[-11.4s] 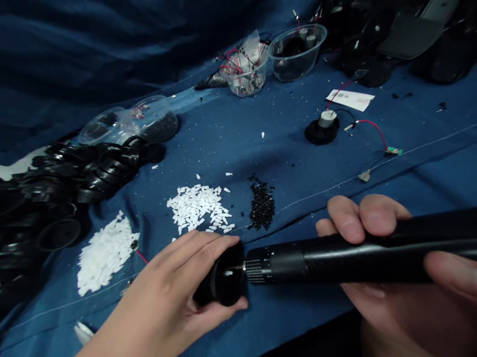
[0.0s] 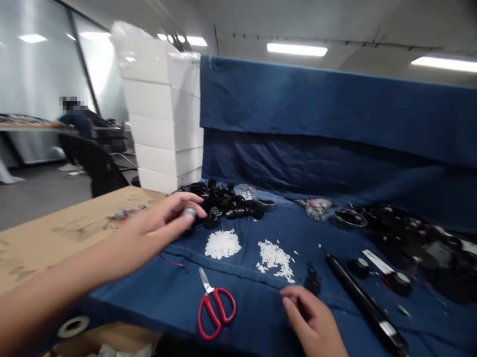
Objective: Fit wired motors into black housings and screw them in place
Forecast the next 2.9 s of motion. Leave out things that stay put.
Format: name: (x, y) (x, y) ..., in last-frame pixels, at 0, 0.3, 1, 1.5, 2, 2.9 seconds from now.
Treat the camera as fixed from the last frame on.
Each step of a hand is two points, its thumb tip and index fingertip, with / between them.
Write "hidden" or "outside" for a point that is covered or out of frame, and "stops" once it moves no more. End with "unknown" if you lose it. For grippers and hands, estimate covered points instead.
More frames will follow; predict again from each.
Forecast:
silver motor with red and black wires: (189, 214) (277, 242) (285, 242) (292, 241) (287, 246) (269, 264)
left hand: (193, 214)/(199, 200) (278, 248)/(284, 236) (246, 231)/(249, 231) (240, 242)/(239, 246) (242, 248)/(240, 253) (250, 281)/(251, 280)
right hand: (285, 291)/(281, 287) (281, 252)/(278, 238) (286, 240)/(284, 238) (292, 239)/(290, 237) (286, 244)/(285, 239) (266, 262)/(271, 265)

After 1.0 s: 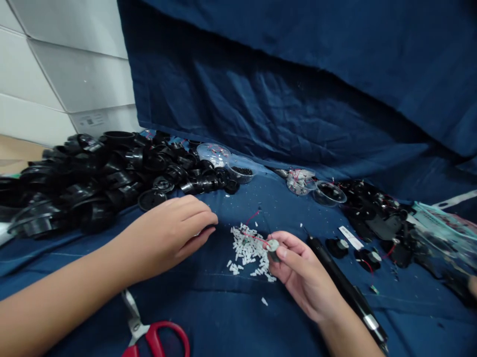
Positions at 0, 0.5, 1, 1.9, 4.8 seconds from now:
silver motor with red and black wires: (273, 248) (280, 241) (274, 252) (244, 283) hidden
left hand: (208, 229)/(213, 229) (198, 242)/(196, 246) (201, 249)/(197, 256) (212, 300)/(213, 300) (221, 316)/(209, 324)
right hand: (277, 247)/(270, 237) (282, 240)/(275, 231) (275, 252)/(270, 236) (241, 285)/(247, 279) unknown

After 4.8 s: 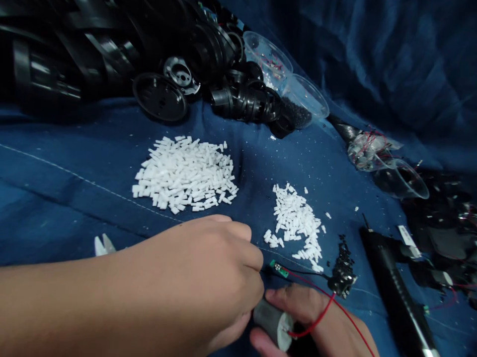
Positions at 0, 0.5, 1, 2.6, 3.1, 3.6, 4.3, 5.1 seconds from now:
silver motor with red and black wires: hidden hidden hidden hidden hidden hidden (337, 321) (342, 255)
left hand: (247, 299)/(233, 314) (244, 304)/(228, 312) (249, 298)/(235, 310) outside/(339, 308) unknown

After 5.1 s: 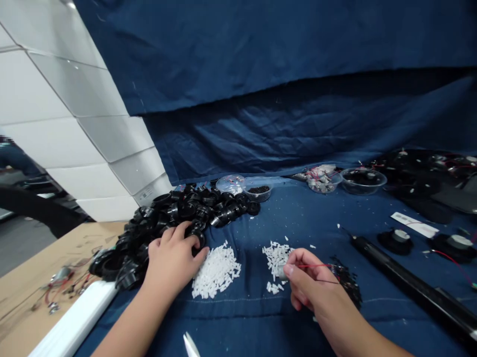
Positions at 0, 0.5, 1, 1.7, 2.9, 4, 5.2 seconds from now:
silver motor with red and black wires: (284, 271) (284, 271) (286, 268) (281, 274) (276, 285) hidden hidden
round black plastic housing: hidden hidden (194, 226) (258, 265) (262, 283) (257, 318) (277, 343)
left hand: (203, 243)/(197, 250) (193, 251)/(199, 242) (202, 232)/(199, 236) (254, 249)/(263, 247) (260, 257)/(275, 258) (277, 318)/(265, 279) outside/(292, 310)
right hand: (284, 260)/(287, 269) (285, 258)/(288, 268) (284, 255)/(287, 266) (279, 294)/(283, 273) (276, 309)/(273, 289) (277, 297)/(273, 264) (271, 339)/(279, 336)

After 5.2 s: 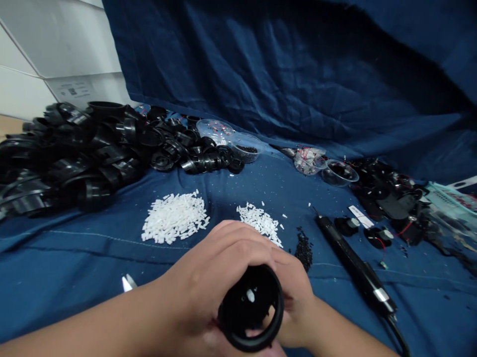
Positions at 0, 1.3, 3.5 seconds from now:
round black plastic housing: (251, 307) (251, 312) (282, 307)
left hand: (289, 356)/(287, 279) outside/(286, 281) (269, 322)/(298, 306)
right hand: (241, 301)/(250, 298) (239, 307)/(250, 300) outside/(400, 356)

